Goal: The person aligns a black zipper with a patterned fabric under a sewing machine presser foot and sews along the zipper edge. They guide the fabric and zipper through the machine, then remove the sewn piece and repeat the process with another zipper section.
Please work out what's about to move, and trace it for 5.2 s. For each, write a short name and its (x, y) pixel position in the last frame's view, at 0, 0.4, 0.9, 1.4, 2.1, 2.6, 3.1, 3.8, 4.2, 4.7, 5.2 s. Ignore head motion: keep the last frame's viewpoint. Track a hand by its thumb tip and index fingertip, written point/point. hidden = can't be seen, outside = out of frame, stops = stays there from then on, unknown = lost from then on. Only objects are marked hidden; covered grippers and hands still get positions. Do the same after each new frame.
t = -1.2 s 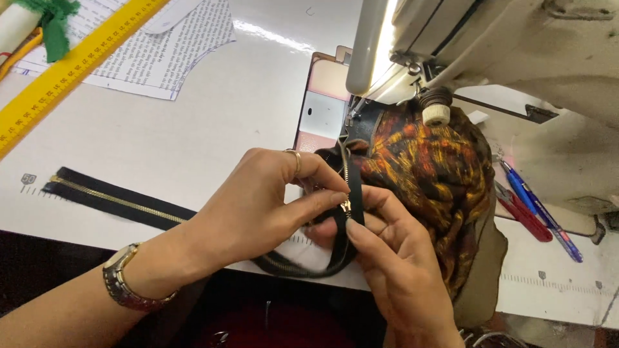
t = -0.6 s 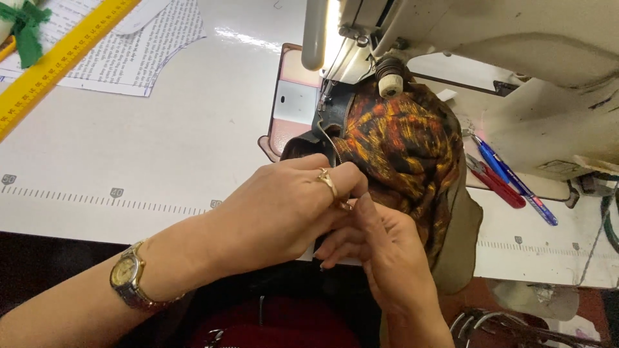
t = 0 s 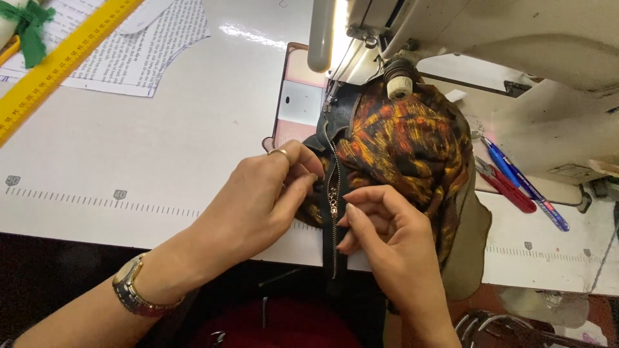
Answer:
black zipper with gold teeth: (333, 198) (332, 195) (326, 195) (319, 193) (333, 193) (344, 195) (342, 192) (338, 211) (342, 205) (342, 209) (281, 194)
left hand: (308, 176)/(315, 178) (321, 184)/(326, 171) (336, 182)/(332, 156) (328, 166)/(324, 157) (351, 154)/(354, 161) (354, 164)/(369, 150) (342, 212)/(348, 139) (356, 175)/(370, 163) (352, 219)/(376, 170) (348, 197)/(367, 150) (315, 126)/(330, 105)
right hand: (347, 210)/(342, 203) (330, 214)/(332, 182) (328, 208)/(336, 180) (329, 210)/(330, 207) (331, 198)/(346, 206) (354, 192)/(357, 192) (355, 184)/(360, 182) (352, 198)/(362, 190) (359, 181)/(371, 187) (352, 207)/(360, 210) (216, 347)/outside

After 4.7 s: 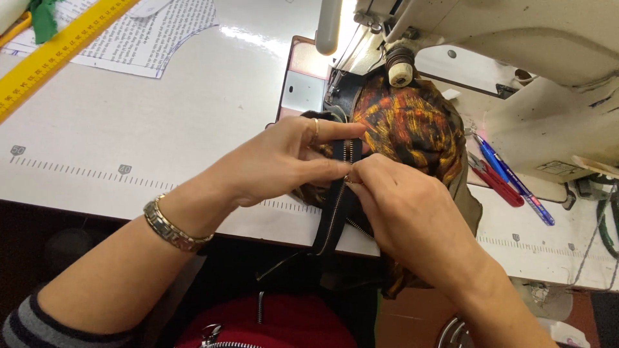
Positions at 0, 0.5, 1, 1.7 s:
black zipper with gold teeth: (342, 188) (284, 174) (174, 23) (208, 42)
orange and brown patterned fabric: (401, 159) (401, 159) (401, 159) (382, 127)
left hand: (349, 174)/(368, 133) (320, 108)/(334, 90) (224, 54)/(236, 50) (312, 98)/(318, 88)
right hand: (352, 186)/(360, 189) (213, 324)/(227, 328) (146, 184)/(152, 143) (345, 132)/(343, 137)

